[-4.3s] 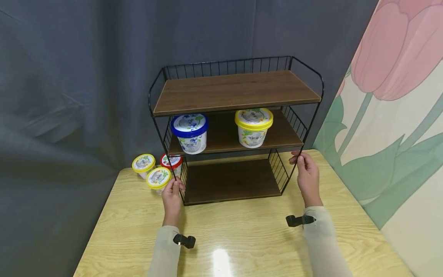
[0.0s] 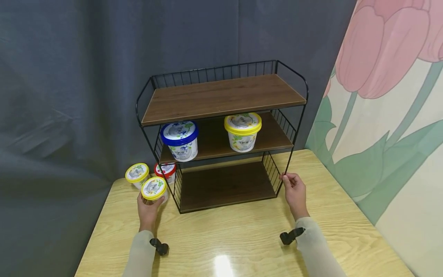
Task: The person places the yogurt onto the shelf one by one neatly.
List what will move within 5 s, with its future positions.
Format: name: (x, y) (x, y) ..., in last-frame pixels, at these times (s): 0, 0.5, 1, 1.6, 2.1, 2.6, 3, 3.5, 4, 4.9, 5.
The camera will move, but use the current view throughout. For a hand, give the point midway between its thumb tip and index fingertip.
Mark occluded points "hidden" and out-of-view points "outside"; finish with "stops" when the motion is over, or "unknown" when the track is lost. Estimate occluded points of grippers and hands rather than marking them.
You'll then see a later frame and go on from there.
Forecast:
small yellow-lidded yogurt cup: (154, 191) (151, 199) (151, 207) (171, 216) (200, 207) (218, 191) (229, 185) (241, 179) (244, 175) (249, 174) (249, 173)
left hand: (157, 193) (158, 201) (159, 209) (179, 220) (207, 211) (224, 194) (235, 188) (246, 183) (249, 180) (249, 184) (249, 185)

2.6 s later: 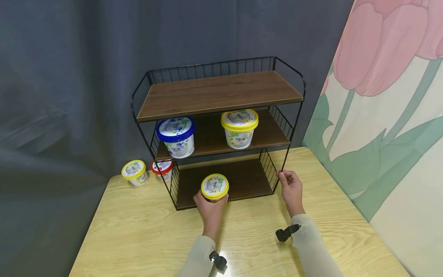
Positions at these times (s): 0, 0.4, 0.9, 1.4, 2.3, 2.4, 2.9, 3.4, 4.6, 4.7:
small yellow-lidded yogurt cup: (215, 189) (226, 182) (237, 176) (241, 172) (246, 171) stops
left hand: (221, 191) (232, 186) (243, 181) (246, 177) (246, 181) (246, 182) (235, 196) (195, 222) (138, 187) (137, 185)

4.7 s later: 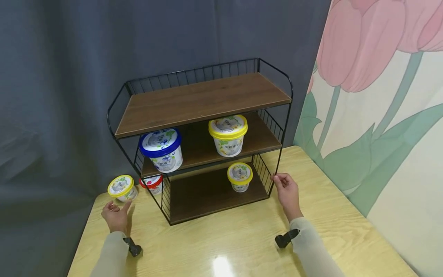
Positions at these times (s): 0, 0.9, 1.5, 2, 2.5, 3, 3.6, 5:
small yellow-lidded yogurt cup: (123, 189) (122, 189) (127, 197) (129, 201) (133, 222) (137, 227) (164, 241) (203, 187)
left hand: (125, 201) (121, 188) (129, 194) (132, 201) (137, 221) (139, 226) (169, 237) (207, 184)

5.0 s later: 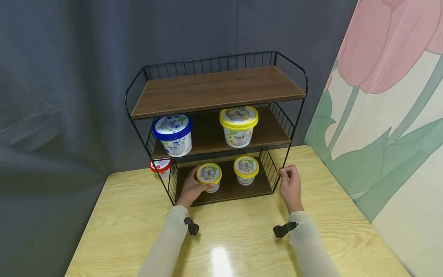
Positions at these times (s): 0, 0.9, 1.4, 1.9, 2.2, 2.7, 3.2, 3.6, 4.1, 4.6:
small yellow-lidded yogurt cup: (209, 177) (223, 172) stops
left hand: (213, 174) (228, 170) (230, 170) (228, 172) (223, 180) (212, 201) (169, 200) (156, 172) (164, 164) (168, 165)

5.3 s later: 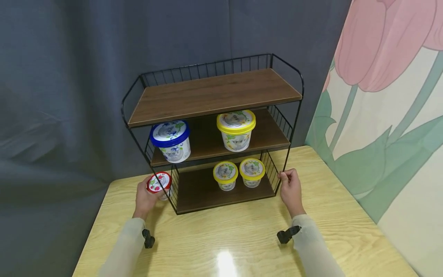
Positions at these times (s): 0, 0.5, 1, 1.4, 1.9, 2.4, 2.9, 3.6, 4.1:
small red-lidded yogurt cup: (160, 185) (160, 200) (160, 219) (174, 223) (184, 221) (196, 196) (196, 186) (195, 180) (195, 179)
left hand: (163, 184) (164, 199) (165, 217) (179, 222) (189, 220) (198, 195) (197, 185) (200, 178) (200, 177)

